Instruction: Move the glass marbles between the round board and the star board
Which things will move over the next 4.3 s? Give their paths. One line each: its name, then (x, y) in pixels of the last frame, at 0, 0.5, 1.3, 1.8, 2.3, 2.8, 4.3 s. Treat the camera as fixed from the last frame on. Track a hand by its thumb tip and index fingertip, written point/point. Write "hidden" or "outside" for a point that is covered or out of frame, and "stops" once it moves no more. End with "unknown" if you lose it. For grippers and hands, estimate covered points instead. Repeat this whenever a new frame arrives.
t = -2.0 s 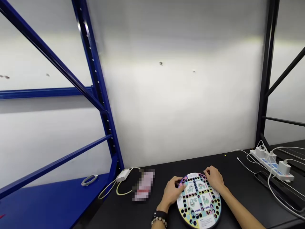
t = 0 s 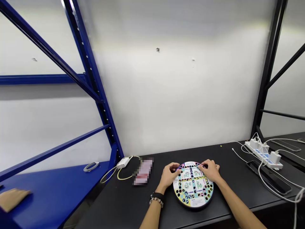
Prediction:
round board with a printed face and black underside: (193, 184) (195, 182) (222, 163) (224, 168) stops
colorful star checkers board: hidden hidden (192, 186) (192, 185) (192, 185) (192, 185) (189, 175)
left hand: (182, 170)/(180, 167) (178, 162)/(180, 161) (180, 165)/(182, 166) (181, 166)/(182, 166) (181, 167)/(182, 167) (181, 166)/(182, 167) (178, 171)/(178, 164)
right hand: (199, 165)/(201, 167) (202, 160)/(203, 164) (212, 170)/(209, 170) (199, 168)/(200, 169) (200, 166)/(204, 175) (205, 159)/(207, 170) (199, 170)/(203, 171)

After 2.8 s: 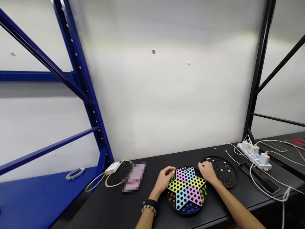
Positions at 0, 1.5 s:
colorful star checkers board: (187, 189) (183, 179)
right hand: (200, 163)/(202, 173) (194, 174)/(198, 174)

